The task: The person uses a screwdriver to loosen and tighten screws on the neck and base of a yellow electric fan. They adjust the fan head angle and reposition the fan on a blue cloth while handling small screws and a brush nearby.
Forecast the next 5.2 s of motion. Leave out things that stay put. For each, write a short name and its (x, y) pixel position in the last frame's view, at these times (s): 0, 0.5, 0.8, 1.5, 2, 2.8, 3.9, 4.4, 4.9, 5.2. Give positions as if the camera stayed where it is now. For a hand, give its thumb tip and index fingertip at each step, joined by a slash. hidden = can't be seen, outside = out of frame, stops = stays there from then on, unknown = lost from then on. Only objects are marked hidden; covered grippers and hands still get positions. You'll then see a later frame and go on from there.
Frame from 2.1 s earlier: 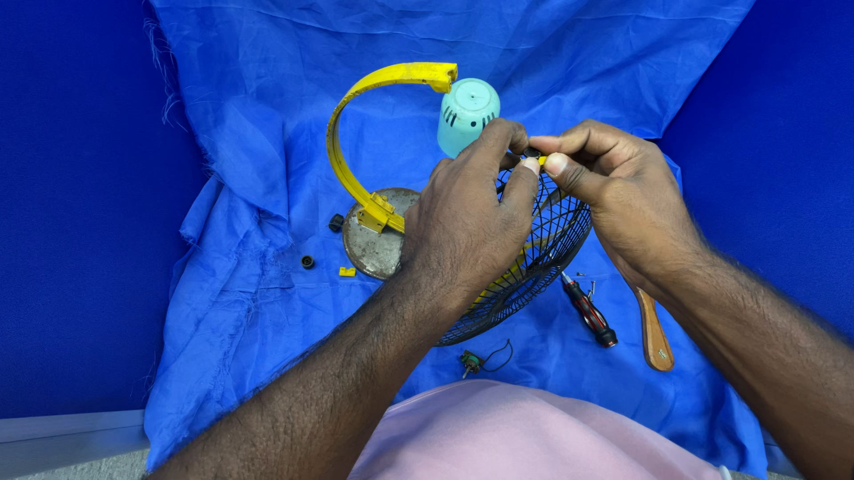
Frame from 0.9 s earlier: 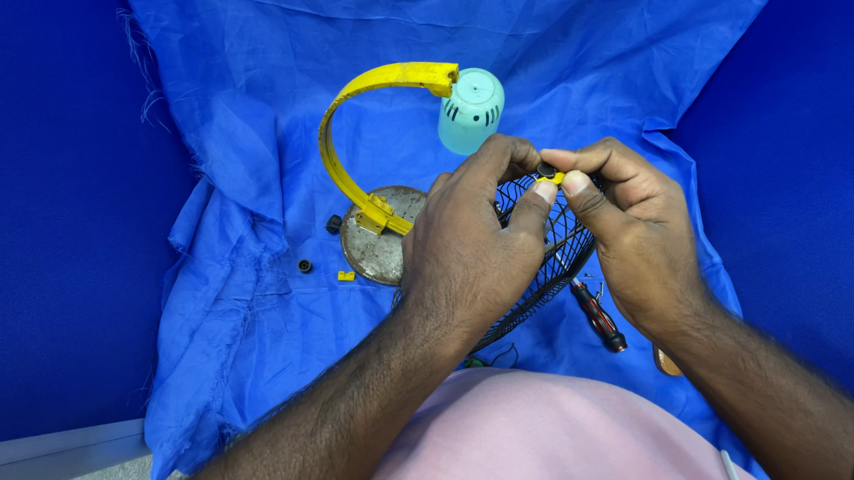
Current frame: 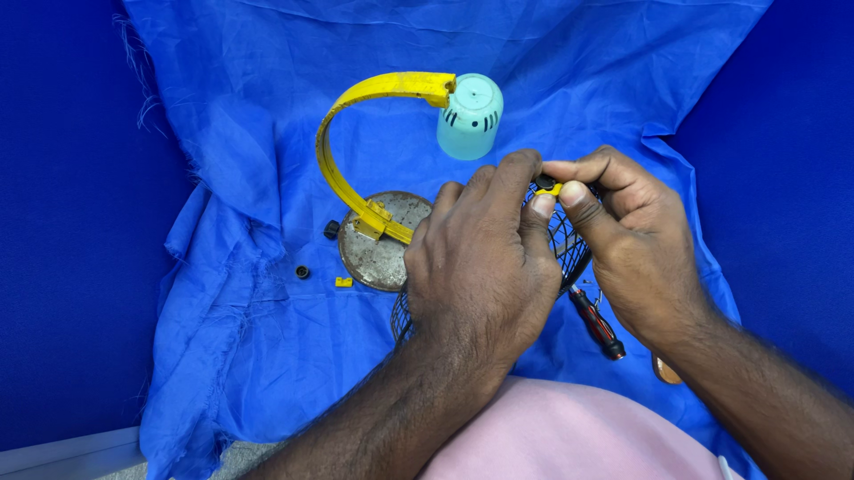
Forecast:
fan head with black wire cage: (507, 264) (509, 268) (523, 273) (531, 275) (529, 270) (524, 274) (526, 268) (524, 278) (513, 282) (525, 233)
small yellow clamp with screws: (550, 191) (548, 190) (539, 189) (536, 195) (535, 192) (538, 188) (550, 199) (539, 209) (526, 206) (540, 125)
left hand: (544, 205)/(532, 163) (537, 200)/(526, 171) (523, 203)/(515, 176) (536, 221)/(516, 172) (535, 213)/(522, 173) (534, 211)/(530, 172) (553, 294)/(505, 181) (544, 292)/(520, 197) (559, 316)/(469, 211) (583, 239)/(461, 136)
right hand: (561, 188)/(541, 180) (556, 189)/(541, 180) (554, 193)/(532, 169) (546, 193)/(536, 181) (551, 196)/(542, 181) (544, 194)/(545, 179) (558, 291)/(589, 220) (549, 299)/(583, 225) (546, 292)/(577, 223) (573, 226)/(595, 148)

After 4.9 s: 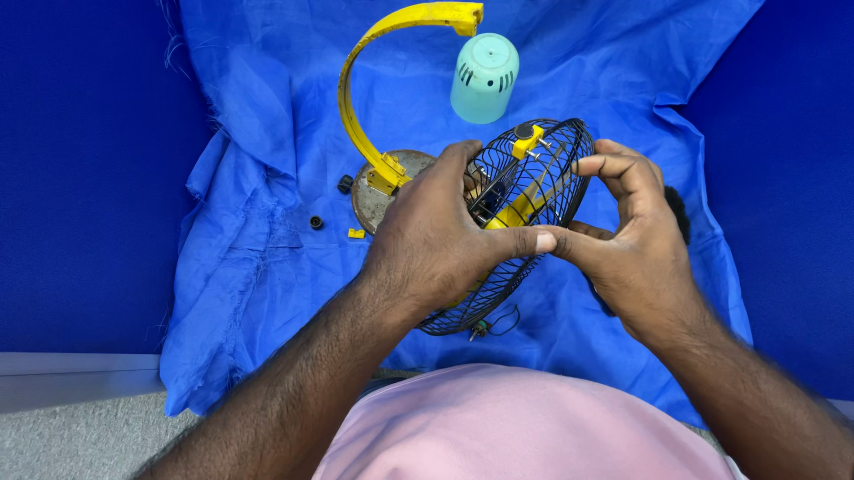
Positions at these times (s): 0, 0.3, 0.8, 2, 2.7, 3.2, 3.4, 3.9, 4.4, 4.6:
fan head with black wire cage: (510, 221) (524, 169) (514, 137) stops
small yellow clamp with screws: (528, 143) (548, 52) (544, 2) (531, 10) (532, 11) (532, 12) (534, 11) (537, 11) (540, 13) (543, 14)
left hand: (551, 249)/(470, 147) (580, 169)/(466, 64) (584, 109)/outside (577, 122)/outside (578, 124)/outside (578, 126)/outside (578, 124)/outside (580, 125)/outside (583, 125)/outside (584, 131)/outside
right hand: (542, 234)/(580, 166) (574, 164)/(604, 84) (567, 106)/(586, 39) (560, 119)/(572, 44) (559, 123)/(574, 45) (562, 123)/(574, 46) (562, 120)/(575, 45) (565, 119)/(579, 46) stops

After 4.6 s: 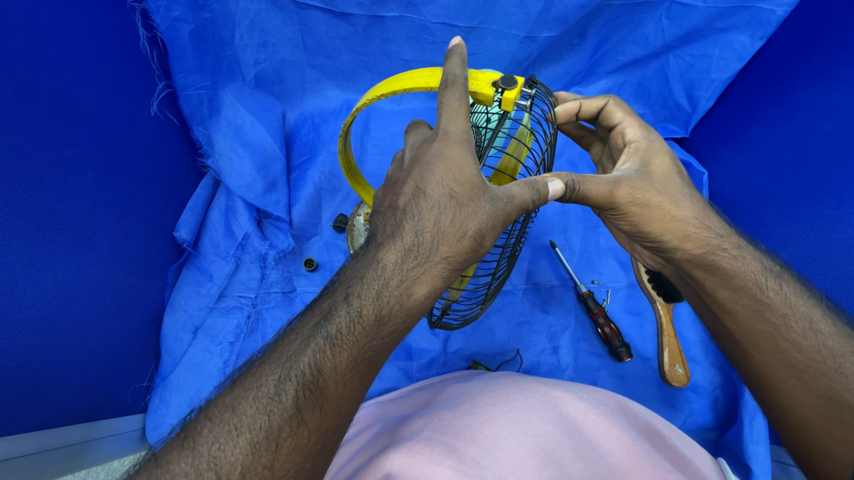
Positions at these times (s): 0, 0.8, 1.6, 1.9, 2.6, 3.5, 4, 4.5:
fan head with black wire cage: (494, 203) (489, 202) (486, 201) (478, 204) (475, 208) (474, 204) (486, 206) (485, 204)
yellow curved fan stand with metal base: (351, 168) (351, 168) (351, 168) (341, 170) (345, 174) (349, 157) (361, 142) (365, 142)
red and black screwdriver: (595, 311) (595, 311) (595, 311) (595, 311) (595, 311) (612, 300) (679, 212) (656, 177)
small yellow clamp with screws: (514, 92) (507, 90) (504, 89) (478, 95) (474, 90) (468, 91) (478, 99) (473, 102)
left hand: (558, 196)/(443, 40) (553, 188)/(441, 39) (548, 186)/(444, 52) (551, 170)/(424, 60) (520, 149)/(419, 53) (508, 150)/(421, 49) (510, 164)/(427, 58) (510, 164)/(429, 58)
right hand: (543, 187)/(553, 119) (536, 187)/(547, 116) (533, 181)/(549, 113) (528, 187)/(532, 115) (561, 180)/(583, 116) (624, 326)/(635, 332) (703, 251)/(701, 223) (676, 211)/(691, 181)

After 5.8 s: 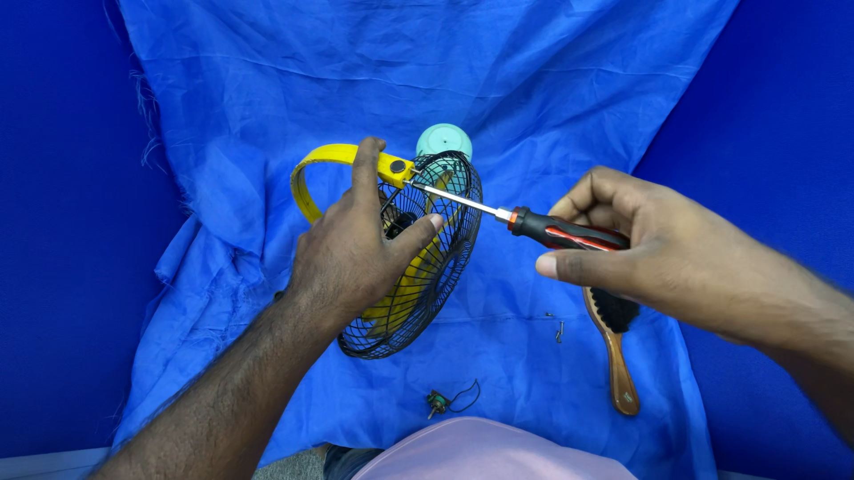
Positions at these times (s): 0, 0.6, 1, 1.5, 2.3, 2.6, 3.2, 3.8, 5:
small yellow clamp with screws: (404, 173) (409, 172) (412, 174) (413, 174) (417, 174) (420, 172) (419, 172) (423, 171) (416, 169)
right hand: (547, 267)/(559, 239) (554, 263)/(564, 236) (560, 229)/(550, 239) (551, 233)/(544, 251) (560, 243)/(560, 197) (560, 215)/(546, 220) (552, 238)/(543, 226) (550, 258)/(547, 222) (558, 236)/(560, 227)

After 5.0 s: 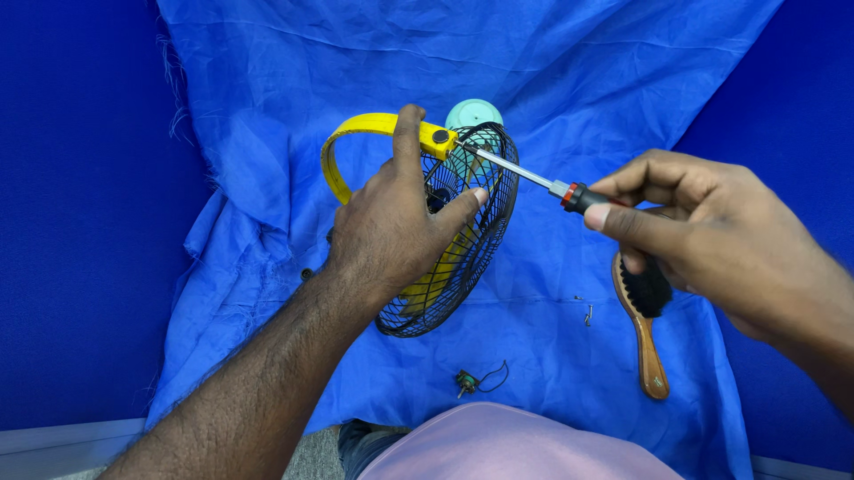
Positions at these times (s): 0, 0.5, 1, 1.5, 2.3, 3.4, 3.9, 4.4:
red and black screwdriver: (587, 203) (600, 187) (602, 183) (598, 194) (598, 192) (606, 177) (598, 187) (592, 191)
right hand: (595, 220)/(596, 210) (617, 211)/(615, 195) (623, 217)/(629, 196) (613, 210)/(618, 206) (591, 223)/(616, 181) (623, 212)/(635, 179) (612, 207)/(612, 198) (601, 210)/(605, 205)

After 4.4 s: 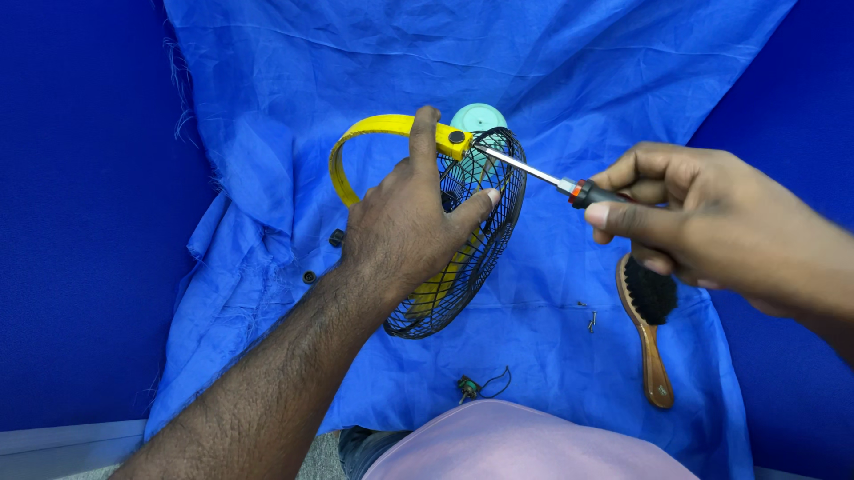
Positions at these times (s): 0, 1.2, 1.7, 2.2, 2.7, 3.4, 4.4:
right hand: (607, 217)/(610, 212) (590, 231)/(592, 206) (594, 219)/(599, 193) (603, 214)/(595, 190) (604, 186)/(595, 192) (590, 210)/(587, 184) (593, 197)/(601, 200)

